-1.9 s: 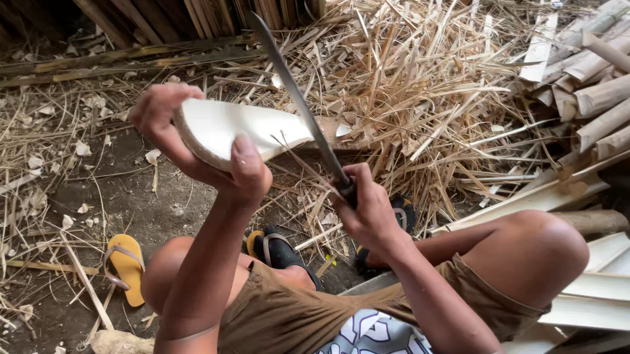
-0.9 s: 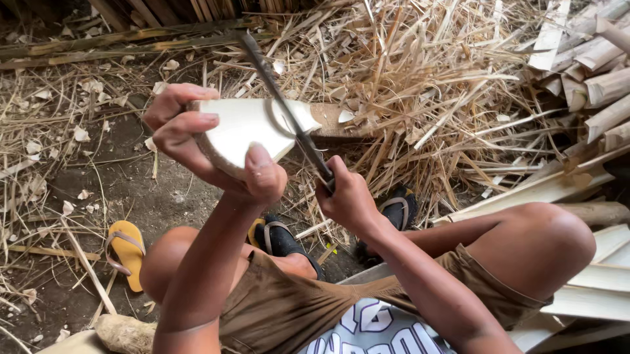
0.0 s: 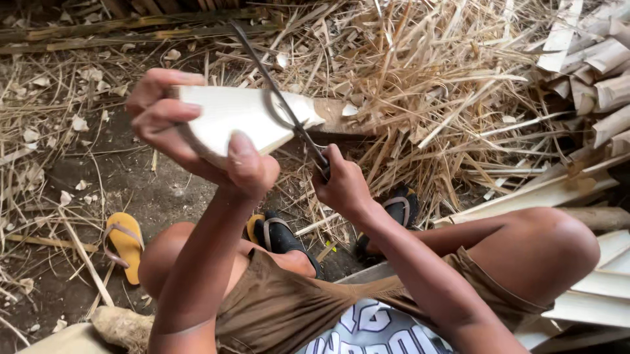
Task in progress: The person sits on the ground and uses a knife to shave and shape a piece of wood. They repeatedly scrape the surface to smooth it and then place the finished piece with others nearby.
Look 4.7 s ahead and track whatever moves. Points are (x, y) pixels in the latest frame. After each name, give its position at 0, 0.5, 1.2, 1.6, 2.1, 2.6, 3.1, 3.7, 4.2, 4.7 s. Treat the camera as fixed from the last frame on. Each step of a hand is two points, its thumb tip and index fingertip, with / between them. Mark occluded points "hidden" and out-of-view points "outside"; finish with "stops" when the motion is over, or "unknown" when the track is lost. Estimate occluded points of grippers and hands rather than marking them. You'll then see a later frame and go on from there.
split bamboo piece: (242, 120) (230, 109) (202, 89) (208, 86) (202, 93) (198, 76) (206, 54) (193, 59) (288, 126) (304, 139)
machete with dark handle: (285, 104) (294, 112) (315, 114) (327, 97) (274, 117) (302, 112) (268, 91) (319, 124) (295, 91) (299, 89)
left hand: (236, 135)/(194, 114) (231, 109)/(183, 88) (170, 83)/(121, 48) (184, 81)/(132, 43) (175, 96)/(122, 68) (170, 69)/(118, 37) (188, 53)/(124, 4) (149, 61)/(55, 9) (294, 156)/(246, 102) (302, 173)/(252, 122)
right hand: (313, 171)/(325, 160) (326, 166)/(332, 150) (332, 157)/(335, 150) (347, 161)/(349, 141) (312, 170)/(318, 160) (326, 160)/(331, 157) (316, 159)/(322, 151) (333, 166)/(339, 161) (322, 175)/(335, 168) (330, 180)/(339, 168)

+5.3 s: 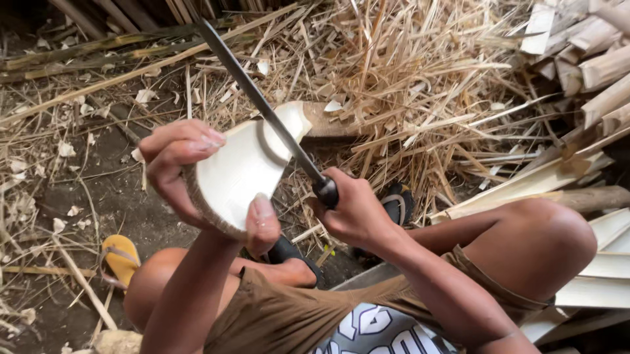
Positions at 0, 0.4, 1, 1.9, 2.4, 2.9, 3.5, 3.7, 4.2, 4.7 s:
split bamboo piece: (248, 165) (248, 166) (236, 146) (217, 153) (210, 145) (166, 95) (182, 74) (190, 78) (171, 80) (122, 94)
machete with dark handle: (270, 116) (266, 118) (242, 112) (303, 127) (287, 127) (264, 111) (317, 73) (283, 111) (296, 117) (299, 125)
left hand: (260, 197)/(201, 155) (261, 191)/(198, 155) (225, 174)/(158, 130) (213, 177)/(157, 132) (195, 173)/(132, 120) (161, 100)/(85, 28) (164, 49)/outside (165, 48)/outside (138, 57)/(77, 5) (18, 84)/(10, 30)
right hand: (310, 201)/(320, 188) (313, 190)/(321, 178) (307, 174)/(311, 165) (315, 175)/(319, 176) (312, 185)/(317, 180) (302, 174)/(308, 173) (303, 151)/(310, 149) (306, 167)/(305, 162) (320, 165)/(321, 160) (308, 167)/(316, 170)

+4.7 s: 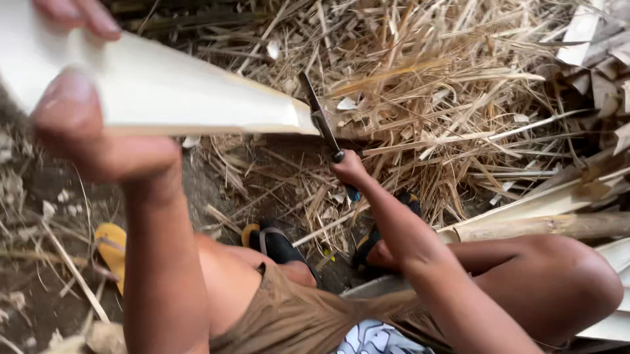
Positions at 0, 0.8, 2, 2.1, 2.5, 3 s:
split bamboo piece: (157, 88) (164, 90) (249, 150) (247, 137) (221, 121) (195, 122)
machete with dark handle: (321, 120) (366, 126) (282, 130) (316, 111) (351, 126) (356, 127)
left hand: (51, 76)/(43, 12) outside/(25, 21) (144, 148)/(208, 120) (143, 149)/(205, 120) (91, 120)/(169, 96) (59, 125)/(125, 95)
right hand: (326, 165)/(334, 169) (369, 176)/(370, 173) (338, 211)/(344, 198) (339, 199)/(346, 195) (355, 165)/(360, 165) (372, 170)/(371, 165)

